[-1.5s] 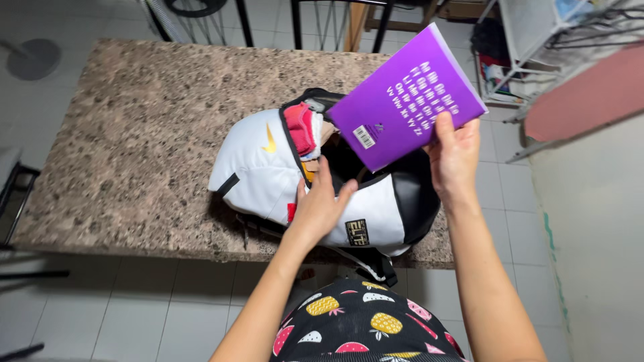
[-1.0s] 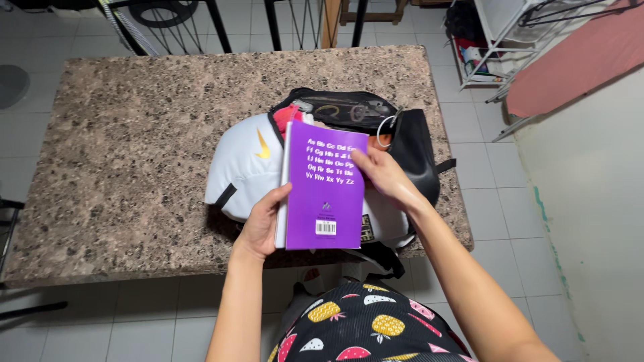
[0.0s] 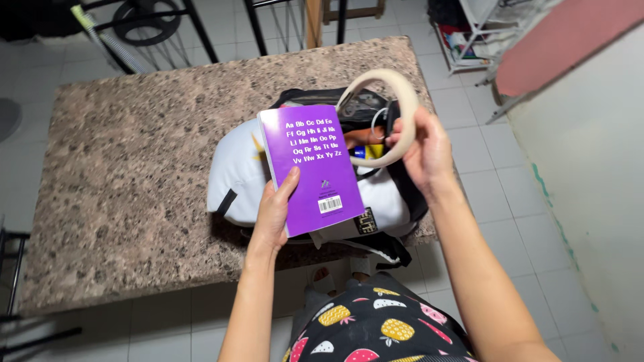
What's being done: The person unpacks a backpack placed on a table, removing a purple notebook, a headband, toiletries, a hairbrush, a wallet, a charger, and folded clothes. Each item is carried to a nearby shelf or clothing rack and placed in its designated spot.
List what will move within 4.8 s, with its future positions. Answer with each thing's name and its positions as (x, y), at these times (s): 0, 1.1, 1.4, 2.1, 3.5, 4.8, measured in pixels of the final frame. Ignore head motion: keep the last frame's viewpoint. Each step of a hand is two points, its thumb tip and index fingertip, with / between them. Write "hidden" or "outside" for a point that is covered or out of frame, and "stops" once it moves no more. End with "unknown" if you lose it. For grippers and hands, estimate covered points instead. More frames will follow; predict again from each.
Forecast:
purple notebook: (313, 169) outside outside (594, 31) outside outside
beige padded headband: (394, 101) outside outside (633, 19) hidden hidden
left hand: (296, 171)/(309, 170) outside outside (585, 43)/(574, 27) outside outside
right hand: (419, 111)/(406, 110) outside outside (615, 28)/(600, 27) outside outside

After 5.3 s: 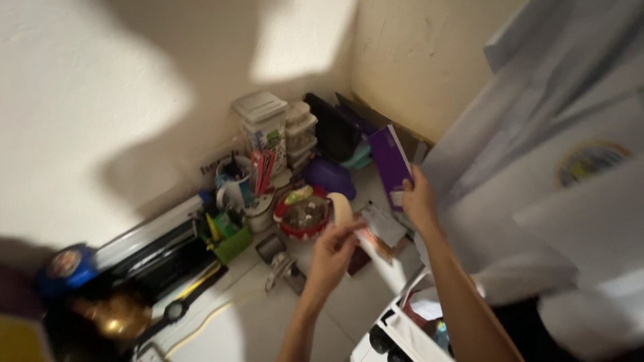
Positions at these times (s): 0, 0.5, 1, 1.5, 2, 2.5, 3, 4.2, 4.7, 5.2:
purple notebook: (391, 166) (369, 120) (352, 111) (362, 127) (362, 127) hidden hidden hidden hidden hidden
beige padded headband: (341, 211) (360, 160) (355, 157) (340, 206) (289, 179) outside hidden hidden hidden hidden
left hand: (356, 239)/(363, 226) (369, 181)/(379, 176) (363, 177)/(373, 174) (340, 196)/(334, 190) (275, 231)/(257, 202) outside unknown
right hand: (406, 177)/(407, 162) (384, 135)/(380, 124) (368, 124)/(364, 114) (353, 191)/(344, 183) (331, 162)/(315, 151) outside unknown

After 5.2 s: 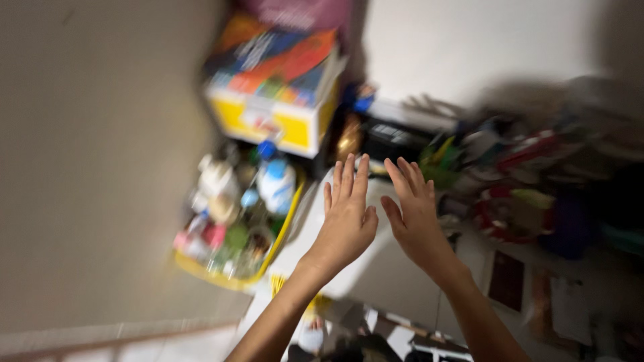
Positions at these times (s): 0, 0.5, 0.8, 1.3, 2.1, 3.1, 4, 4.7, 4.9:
left hand: (370, 211)/(362, 158) (283, 358)/(233, 330) outside outside unknown
right hand: (384, 198)/(388, 163) (297, 337)/(267, 314) outside outside unknown

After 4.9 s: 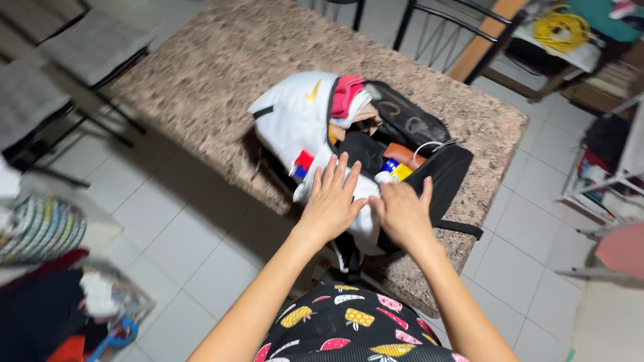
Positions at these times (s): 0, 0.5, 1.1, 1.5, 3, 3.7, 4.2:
white roll-on deodorant with red cap: (383, 178) (381, 176) (360, 135) (349, 140) outside outside outside
yellow and blue sunscreen tube: (397, 169) (397, 169) (397, 169) (386, 160) outside outside outside
left hand: (365, 200)/(356, 163) (366, 198)/(366, 193) (364, 147)/(365, 125) (357, 153)/(357, 148) outside outside outside
right hand: (373, 199)/(382, 187) (380, 186)/(388, 192) (383, 141)/(374, 144) (390, 172)/(398, 155) outside outside outside

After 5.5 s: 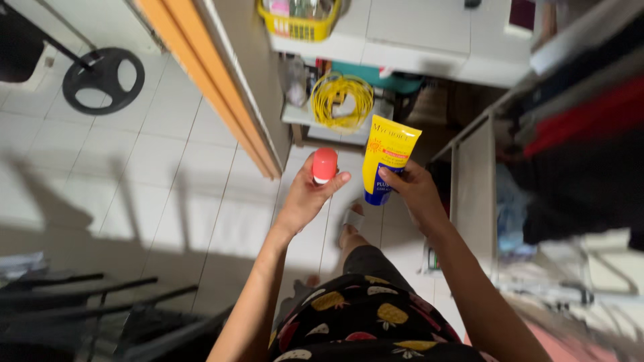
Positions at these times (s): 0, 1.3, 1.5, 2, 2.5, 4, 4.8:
white roll-on deodorant with red cap: (324, 167) outside outside outside outside hidden hidden
yellow and blue sunscreen tube: (387, 159) outside outside outside outside hidden hidden
left hand: (348, 176)/(337, 163) outside outside outside outside (347, 306)/outside outside
right hand: (383, 173)/(380, 163) outside outside outside outside (330, 300)/(296, 324) outside

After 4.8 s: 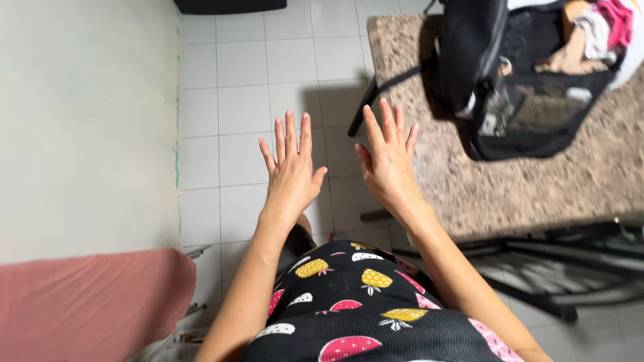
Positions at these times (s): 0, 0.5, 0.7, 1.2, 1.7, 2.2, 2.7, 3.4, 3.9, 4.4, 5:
brown leather wallet case: hidden (502, 76) (502, 76) (502, 76) (502, 76) (502, 76) (502, 77) (525, 42) (524, 21) (521, 22) (519, 22)
wooden hairbrush: hidden hidden hidden hidden hidden hidden hidden hidden outside (522, 89) (564, 35)
left hand: (325, 171)/(303, 116) (301, 20)/outside outside outside outside outside outside outside/(542, 12) outside outside outside
right hand: (359, 148)/(368, 110) outside outside outside outside outside (528, 12)/(532, 24) outside outside (512, 87)/(514, 97) (549, 27)/(548, 40)

